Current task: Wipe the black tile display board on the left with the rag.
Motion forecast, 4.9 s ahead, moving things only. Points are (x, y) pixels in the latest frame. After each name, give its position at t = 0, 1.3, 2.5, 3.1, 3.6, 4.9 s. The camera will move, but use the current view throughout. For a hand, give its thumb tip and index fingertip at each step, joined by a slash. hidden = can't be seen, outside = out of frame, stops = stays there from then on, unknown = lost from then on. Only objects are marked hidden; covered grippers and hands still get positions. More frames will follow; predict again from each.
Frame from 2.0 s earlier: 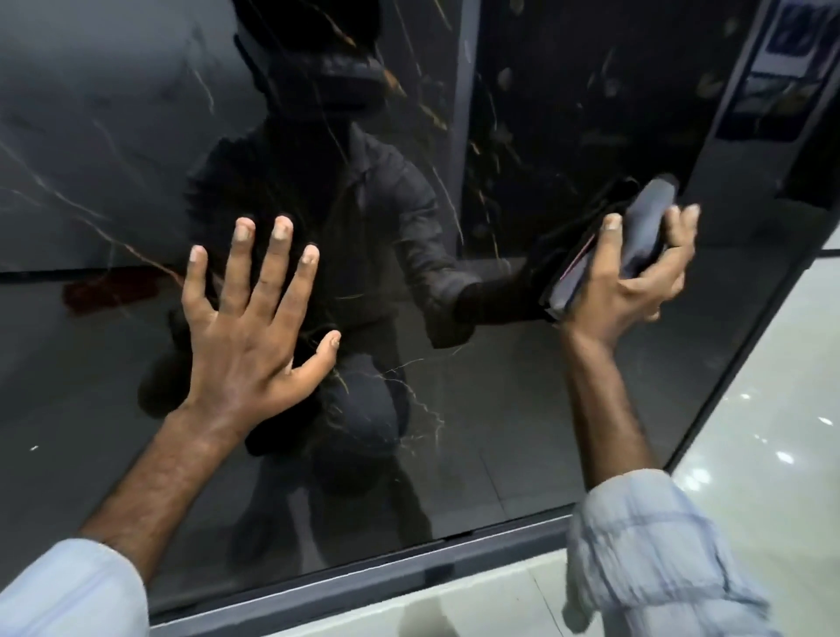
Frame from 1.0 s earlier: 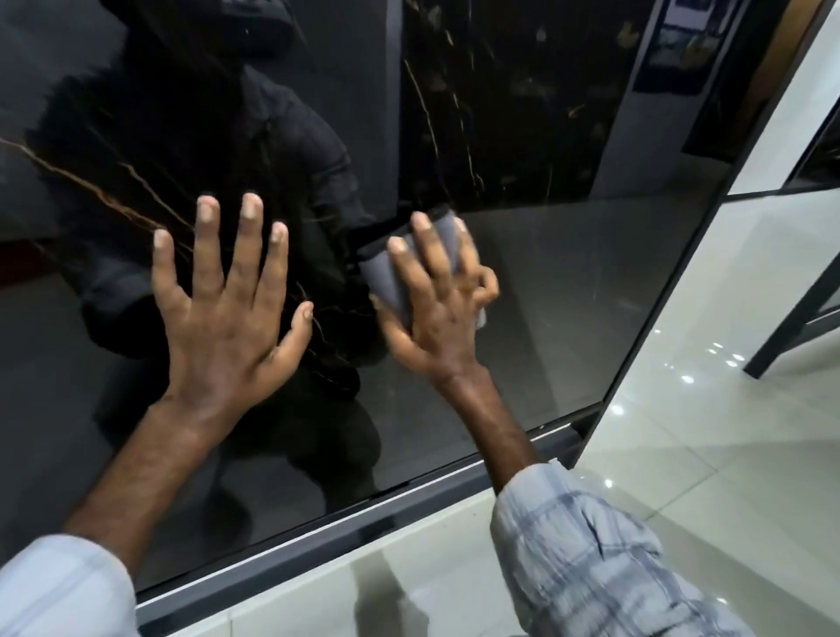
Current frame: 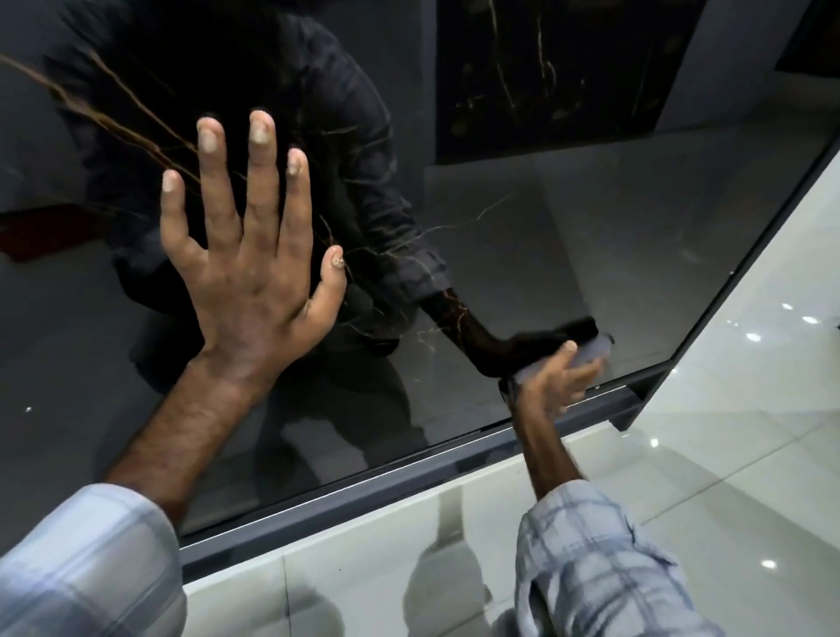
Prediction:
folded gray rag: (558, 368) (466, 327) outside outside hidden hidden
left hand: (321, 237)/(272, 151) (325, 259)/(297, 163) outside outside unknown
right hand: (575, 343)/(601, 353) (479, 293)/(532, 306) outside unknown

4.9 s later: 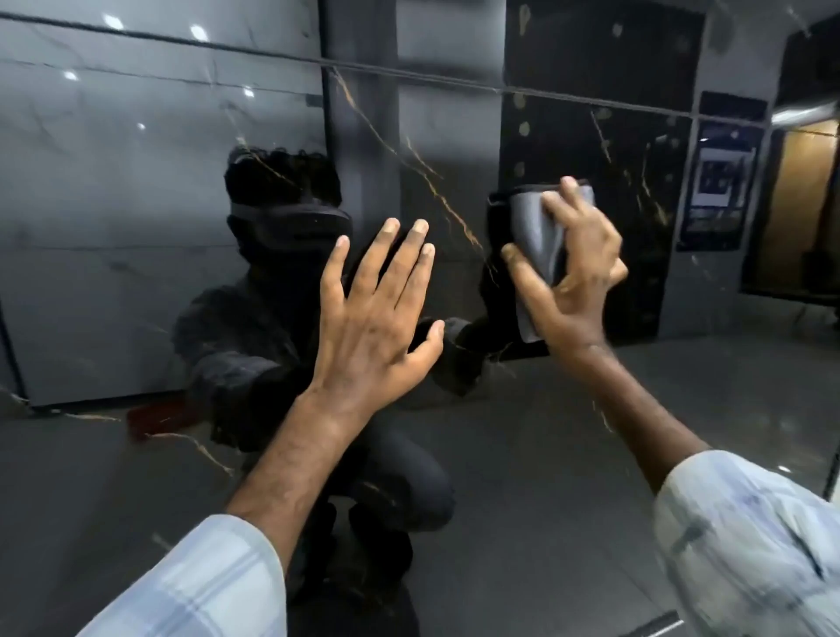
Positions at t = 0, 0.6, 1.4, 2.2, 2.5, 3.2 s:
folded gray rag: (551, 256) (591, 236) (523, 350) (588, 406) (510, 474) (614, 485)
left hand: (429, 314)/(410, 240) (426, 314)/(411, 239) (426, 420)/(415, 346) (417, 445)/(402, 382) (420, 453)/(404, 385) (434, 513)/(422, 451)
right hand: (516, 248)/(554, 199) (529, 240)/(566, 187) (476, 377)/(493, 323) (565, 409)/(601, 378) (477, 492)/(489, 443) (593, 486)/(629, 471)

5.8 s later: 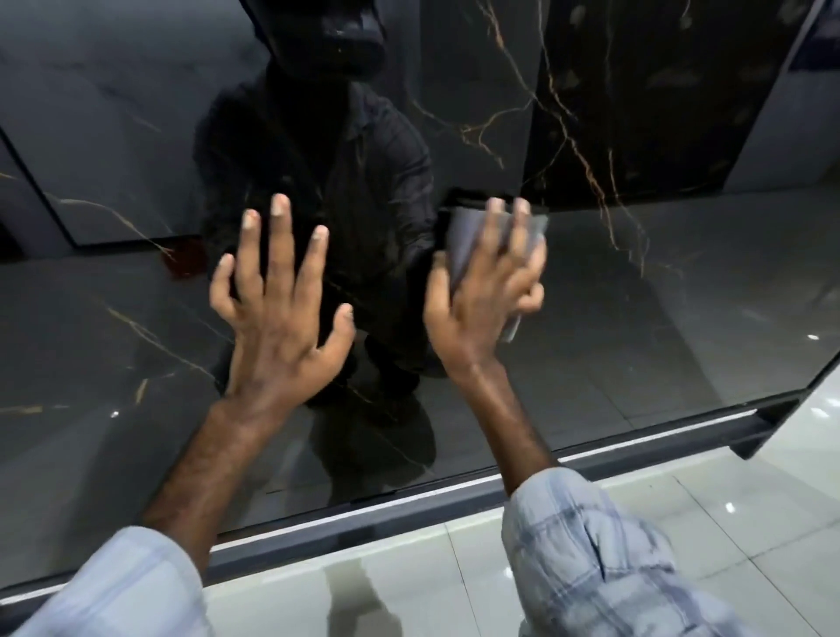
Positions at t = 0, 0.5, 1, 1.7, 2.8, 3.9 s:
folded gray rag: (493, 260) (518, 409) (482, 347) (387, 184) outside (127, 22)
left hand: (338, 307)/(310, 231) (323, 317)/(294, 257) (338, 346)/(307, 270) (263, 231)/(214, 136) (161, 149)/(80, 21) outside
right hand: (431, 259)/(480, 207) (542, 380)/(571, 397) unknown

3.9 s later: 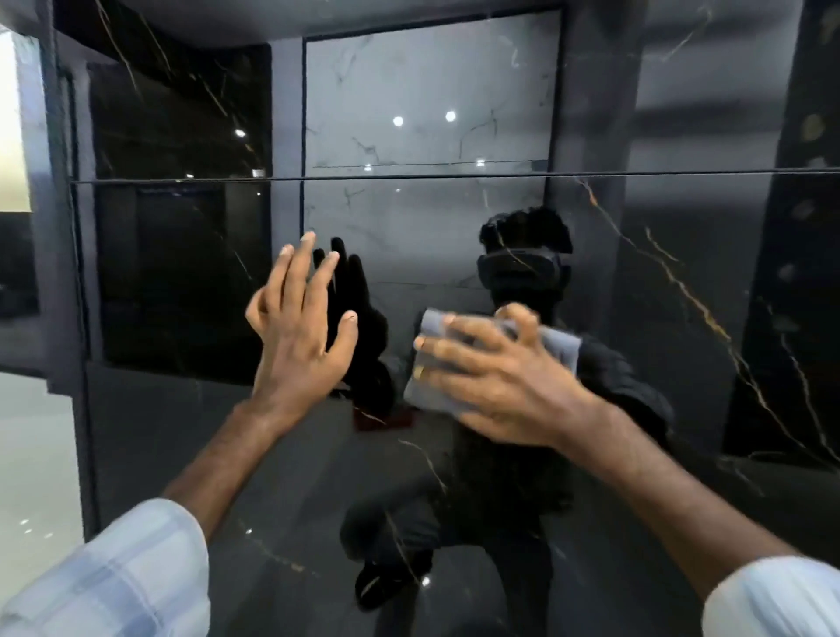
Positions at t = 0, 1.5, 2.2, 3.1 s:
folded gray rag: (486, 364) (506, 282) (514, 248) (537, 433)
left hand: (348, 318)/(332, 258) (330, 337)/(318, 279) (329, 341)/(319, 282) (349, 486)/(348, 418)
right hand: (458, 384)/(427, 357) (477, 273)/(527, 231) (465, 236)/(507, 185) (508, 436)/(535, 393)

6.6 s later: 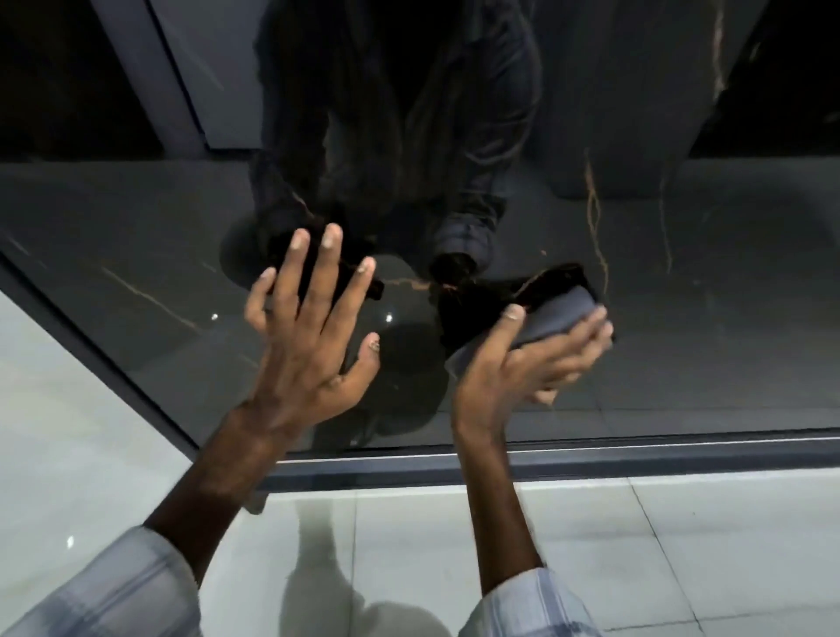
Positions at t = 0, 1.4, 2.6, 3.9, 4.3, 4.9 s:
folded gray rag: (528, 331) (483, 314) outside (50, 189) outside (199, 308)
left hand: (367, 323)/(356, 251) (341, 333)/(337, 257) outside outside outside (76, 329)/(38, 277)
right hand: (506, 304)/(585, 304) (485, 299)/(554, 314) outside (45, 218)/outside outside (197, 318)/(145, 280)

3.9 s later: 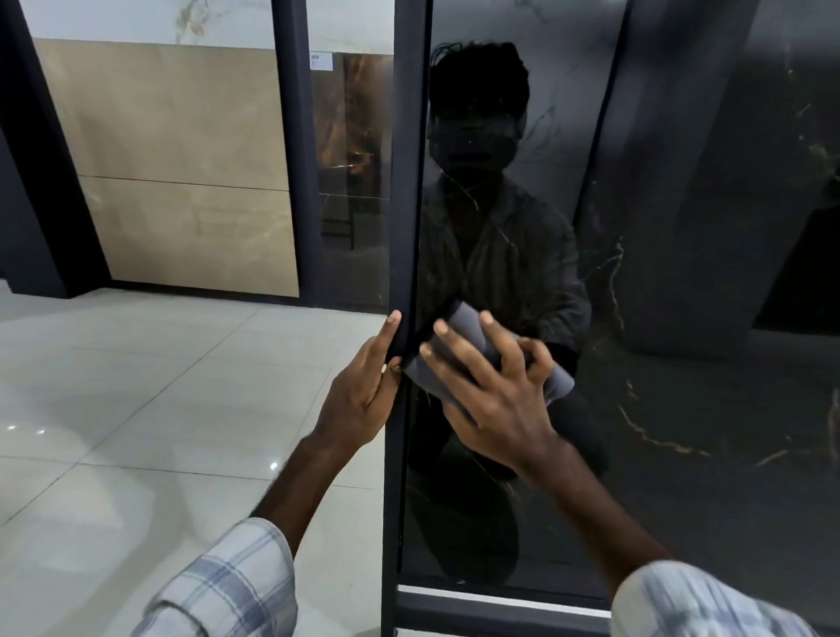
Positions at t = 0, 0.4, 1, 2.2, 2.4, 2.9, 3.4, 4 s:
folded gray rag: (479, 364) (499, 261) (514, 446) (572, 583) (448, 560) (517, 512) (439, 479) (625, 380)
left hand: (397, 358)/(394, 308) (405, 381)/(396, 337) (401, 447)/(388, 406) (396, 478)/(386, 439) (396, 477)/(388, 438) (394, 489)/(389, 443) (378, 463)/(383, 424) (409, 337)/(398, 285)
right hand: (455, 377)/(435, 337) (465, 284)/(452, 236) (499, 452)/(485, 421) (586, 564)/(601, 593) (484, 557)/(453, 549) (548, 516)/(519, 496) (478, 468)/(448, 469) (626, 342)/(714, 347)

